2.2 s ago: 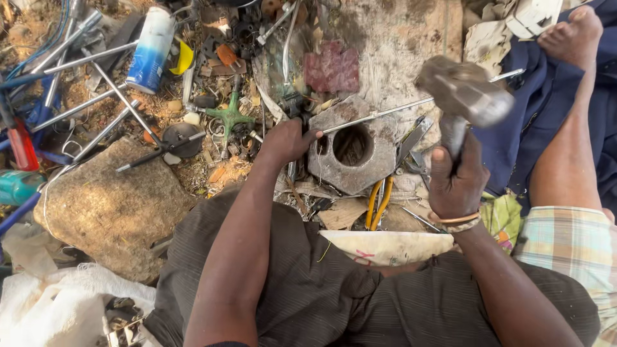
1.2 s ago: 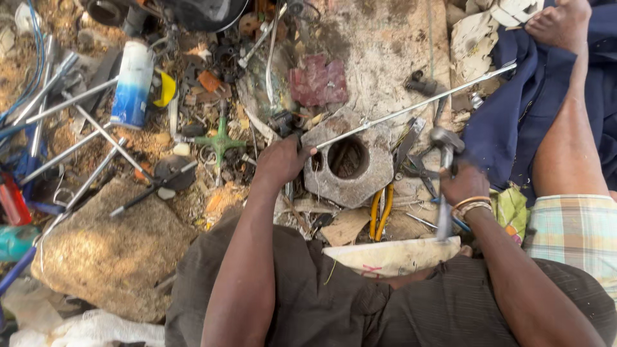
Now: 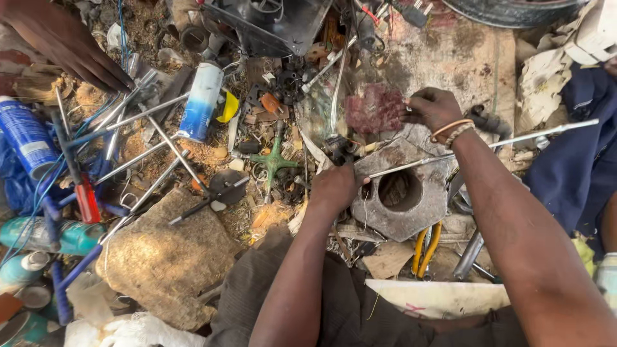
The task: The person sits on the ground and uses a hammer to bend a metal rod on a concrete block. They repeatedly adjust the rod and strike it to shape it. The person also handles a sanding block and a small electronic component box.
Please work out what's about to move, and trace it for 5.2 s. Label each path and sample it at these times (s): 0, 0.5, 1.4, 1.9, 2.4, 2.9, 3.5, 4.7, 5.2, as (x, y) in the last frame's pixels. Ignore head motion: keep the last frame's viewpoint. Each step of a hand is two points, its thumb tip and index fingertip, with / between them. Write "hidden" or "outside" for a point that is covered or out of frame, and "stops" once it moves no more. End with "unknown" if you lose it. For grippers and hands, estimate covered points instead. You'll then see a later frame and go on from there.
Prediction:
long metal rod with a bent end: (463, 152) (451, 157) (424, 128) (424, 128) (430, 137) (444, 83) (202, 99) (313, 200) (337, 187)
left hand: (366, 178)/(347, 175) (371, 180)/(351, 179) outside outside (368, 193)/(365, 178) (389, 202)/(386, 192) (484, 301)/(483, 284) (409, 276)/(399, 257) (358, 232)/(349, 221)
right hand: (404, 98)/(405, 97) (371, 109)/(377, 102) (481, 251)/(479, 227) (537, 279)/(536, 253) (510, 262)/(506, 240) (510, 233)/(512, 219) (563, 310)/(538, 283) (519, 245)/(529, 233) (524, 210)/(534, 205)

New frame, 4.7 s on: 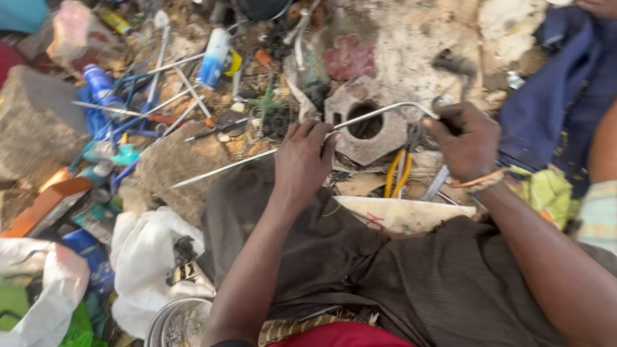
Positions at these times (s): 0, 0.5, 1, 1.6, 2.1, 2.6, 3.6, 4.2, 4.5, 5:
long metal rod with a bent end: (304, 142) (331, 138) (298, 131) (284, 141) (283, 137) (281, 138) (280, 137) (290, 129) (278, 125) (271, 127)
steel hammer: (445, 169) (445, 169) (456, 142) (476, 130) (417, 95) (424, 98) (422, 87) (457, 135) (431, 135) (431, 135)
left hand: (332, 141)/(325, 127) (319, 139)/(315, 135) (306, 117)/(300, 120) (292, 126)/(287, 125) (291, 121)/(287, 119) (291, 122)/(286, 119) (290, 123)/(286, 121) (290, 111)/(288, 111) (286, 98)/(280, 95) (289, 95)/(283, 94)
right hand: (429, 121)/(439, 112) (444, 101)/(454, 96) (442, 130)/(470, 127) (466, 117)/(467, 115) (414, 117)/(430, 81) (422, 118)/(440, 92) (414, 108)/(431, 85) (443, 124)/(444, 133) (390, 128)/(382, 119) (356, 140)/(355, 142)

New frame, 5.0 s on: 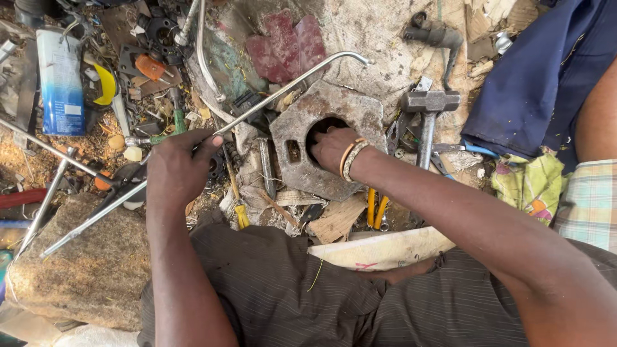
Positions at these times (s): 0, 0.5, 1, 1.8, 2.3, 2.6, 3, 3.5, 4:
long metal rod with a bent end: (204, 142) (204, 140) (205, 148) (241, 154) (238, 156) (239, 163) (236, 168) (247, 158) (290, 160)
left hand: (222, 137)/(211, 130) (220, 137)/(210, 135) (226, 145)/(217, 137) (234, 165)/(230, 156) (236, 161)/(231, 154) (237, 168)/(233, 164) (238, 173)/(234, 169) (256, 158)/(251, 148) (305, 162)/(307, 156)
right hand: (325, 156)/(324, 155) (331, 149)/(330, 142) (418, 168)/(403, 145) (439, 103)/(417, 113) (429, 115)/(421, 106) (426, 111)/(424, 106) (417, 107)/(421, 103) (431, 125)/(429, 109) outside

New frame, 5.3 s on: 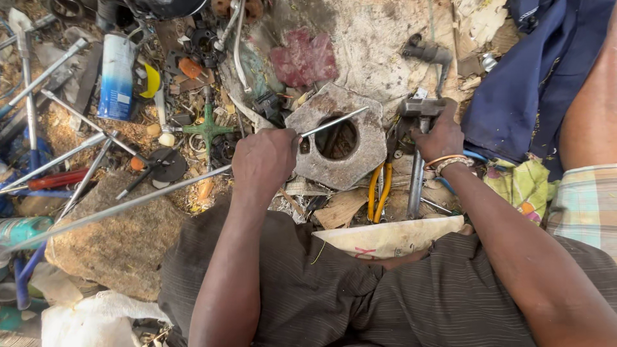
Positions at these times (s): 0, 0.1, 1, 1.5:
long metal rod with a bent end: (193, 179) (198, 188) (205, 176) (190, 188)
steel hammer: (421, 147) (424, 146) (411, 106) (420, 135)
left hand: (296, 138)/(289, 142) (290, 142)/(286, 155) (300, 130)/(297, 143) (270, 135)/(266, 135)
right hand: (413, 132)/(443, 106) (414, 126)/(450, 101) (406, 124)/(419, 95) (396, 112)/(396, 101)

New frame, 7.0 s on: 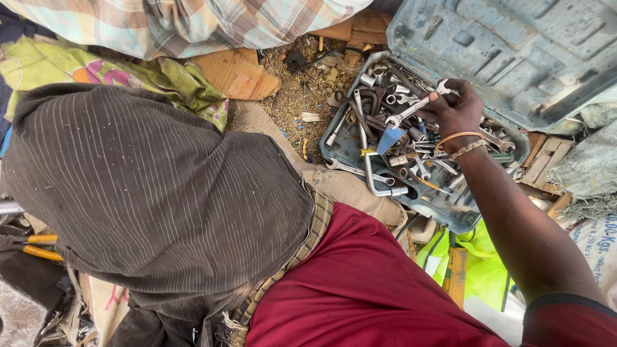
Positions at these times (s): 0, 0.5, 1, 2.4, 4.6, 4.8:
silver open-ended wrench: (419, 104) (389, 95) (389, 95) hidden hidden hidden
silver combination wrench: (359, 172) (357, 170) (359, 168) outside hidden hidden
right hand: (432, 93)/(441, 83) (362, 170)/(356, 162) (360, 172)/(363, 163) outside outside outside

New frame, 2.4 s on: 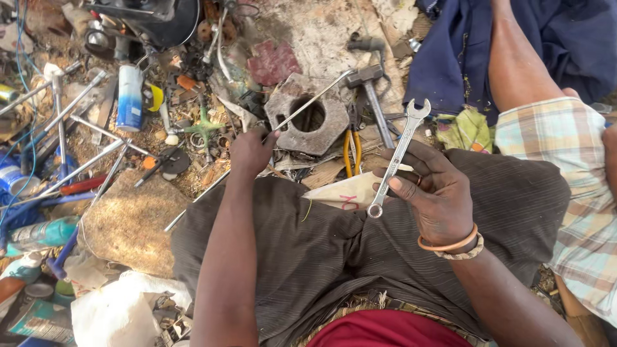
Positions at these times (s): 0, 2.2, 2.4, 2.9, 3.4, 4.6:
long metal rod with a bent end: (260, 143) (253, 114) (280, 117) (298, 89) (301, 87) (357, 87)
steel hammer: (372, 100) (372, 100) (372, 100) (377, 101) (422, 20) (361, 91)
left hand: (278, 132)/(266, 138) (270, 104)/(264, 113) (285, 113)/(279, 118) (271, 114)/(267, 122) (273, 109)/(268, 118) (342, 121)/(334, 117)
right hand: (394, 182)/(400, 144) outside (382, 67)/(381, 54) (373, 119)/(390, 111) (419, 44)/(421, 48) (439, 11)/(425, 25)

